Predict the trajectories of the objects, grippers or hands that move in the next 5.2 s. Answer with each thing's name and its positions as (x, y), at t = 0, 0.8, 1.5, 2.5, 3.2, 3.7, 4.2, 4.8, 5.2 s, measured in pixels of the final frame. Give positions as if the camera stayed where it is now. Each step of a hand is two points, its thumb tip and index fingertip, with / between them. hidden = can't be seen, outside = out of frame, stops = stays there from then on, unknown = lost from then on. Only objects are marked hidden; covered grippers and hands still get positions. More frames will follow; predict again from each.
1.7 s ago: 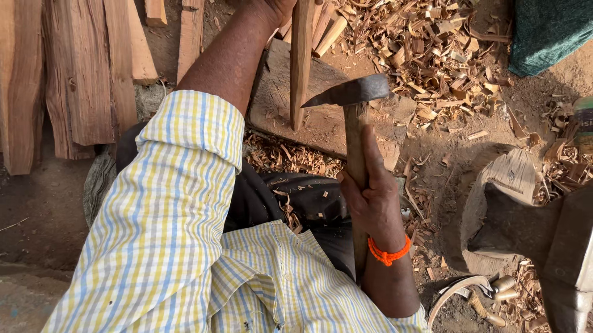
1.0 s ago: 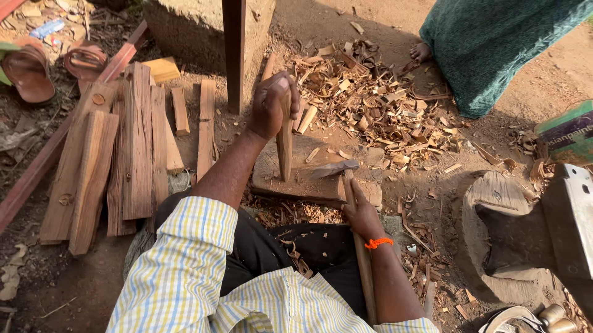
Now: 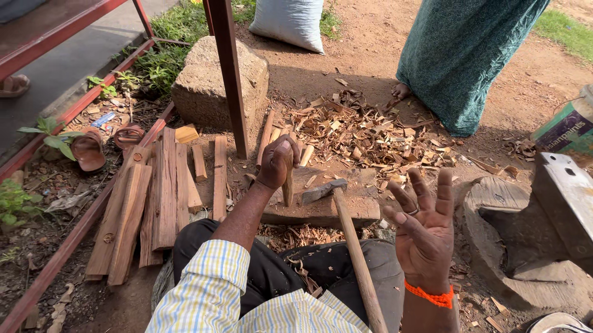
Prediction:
adze with wooden handle: (350, 233) (376, 231) (375, 236) (373, 223) (343, 223) (345, 177) (345, 175) (322, 203) (333, 189)
tapered wooden stake: (288, 176) (299, 178) (296, 169) (235, 149) (275, 165) (285, 165) stops
left hand: (282, 143)/(295, 152) (282, 150)/(292, 160) (287, 159)/(296, 172) (209, 134)/(231, 144) (266, 128)/(277, 139) (278, 128)/(291, 141) (278, 127)/(291, 140) (276, 125)/(288, 135) (272, 124)/(288, 140)
right hand: (400, 220)/(443, 171) (360, 234)/(370, 194) (371, 245)/(373, 208) (369, 243)/(376, 211) (341, 239)/(342, 205) (338, 212)/(346, 172) (338, 210)/(345, 169) (323, 228)/(321, 189) (331, 220)/(334, 181)

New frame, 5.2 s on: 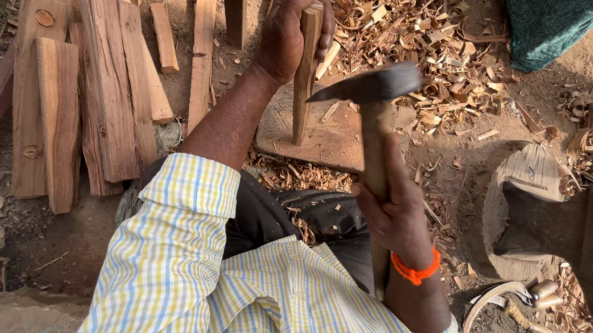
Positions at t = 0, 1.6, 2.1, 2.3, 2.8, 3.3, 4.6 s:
adze with wooden handle: (378, 148) (327, 173) (326, 176) (340, 154) (340, 169) (342, 154) (374, 148)
tapered wooden stake: (306, 76) hidden hidden hidden (287, 75) (298, 72) (296, 74)
right hand: (356, 186)/(385, 138) (321, 195)/(325, 147) (320, 196)/(324, 150) (333, 187)/(344, 141) (332, 188)/(341, 143) (333, 182)/(345, 129) (358, 188)/(379, 136)

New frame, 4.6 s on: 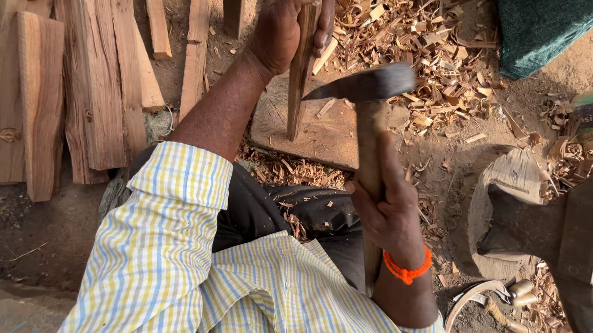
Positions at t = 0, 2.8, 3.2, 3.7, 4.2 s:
adze with wooden handle: (372, 148) (327, 169) (382, 143) (387, 142) (383, 145)
right hand: (354, 187)/(379, 136) (320, 189)/(327, 146) (366, 182)/(393, 133) (364, 182)/(402, 135) (360, 183)/(394, 137)

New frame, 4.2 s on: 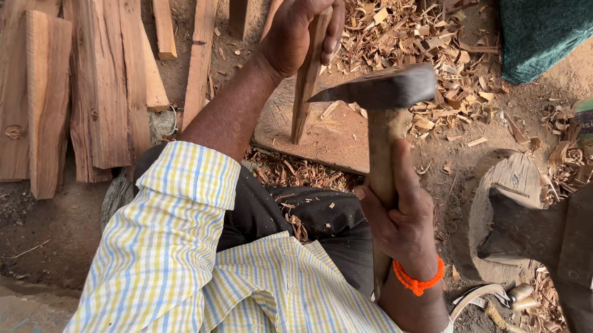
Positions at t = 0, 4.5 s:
adze with wooden handle: (387, 154) (340, 181)
left hand: (329, 0)/(333, 36) outside/(308, 23)
right hand: (363, 192)/(399, 148) (331, 202)/(342, 159)

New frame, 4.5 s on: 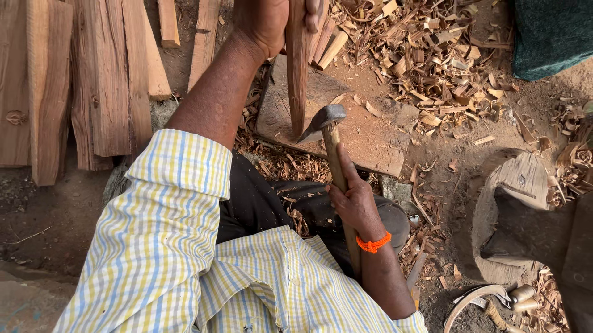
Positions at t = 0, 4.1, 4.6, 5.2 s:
adze with wooden handle: (338, 168) (345, 157) (342, 156) (368, 176)
right hand: (329, 190)/(341, 146) (335, 188)/(348, 145) (332, 182)/(344, 140) (354, 191)/(380, 156)

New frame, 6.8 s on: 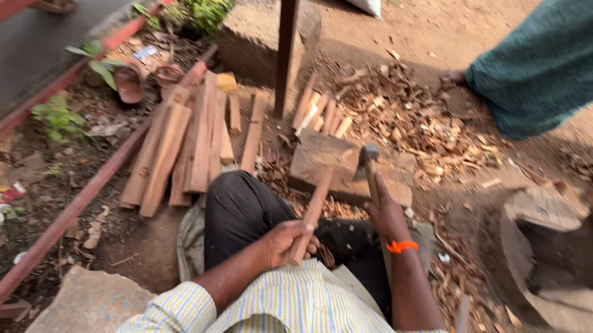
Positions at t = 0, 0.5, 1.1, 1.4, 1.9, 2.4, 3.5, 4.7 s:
adze with wooden handle: (376, 192) (370, 197) (368, 199) (367, 186) (404, 173) (370, 170) (401, 148) (352, 194)
tapered wooden stake: (311, 215) (318, 121) (305, 168) (305, 160) (325, 133) (326, 127) (324, 128) (324, 138)
left hand: (309, 225)/(314, 226) (319, 158)/(318, 152) (299, 135)/(317, 147) (313, 128)/(315, 142) (336, 96)/(338, 114) (335, 94)/(336, 113) (333, 89)/(336, 107) (333, 88)/(335, 107)
right hand: (365, 204)/(379, 170) (362, 209)/(373, 175) (362, 211)/(371, 175) (362, 210)/(371, 172) (385, 204)/(415, 157) (360, 193)/(373, 152) (382, 178)/(406, 134) (347, 186)/(364, 165)

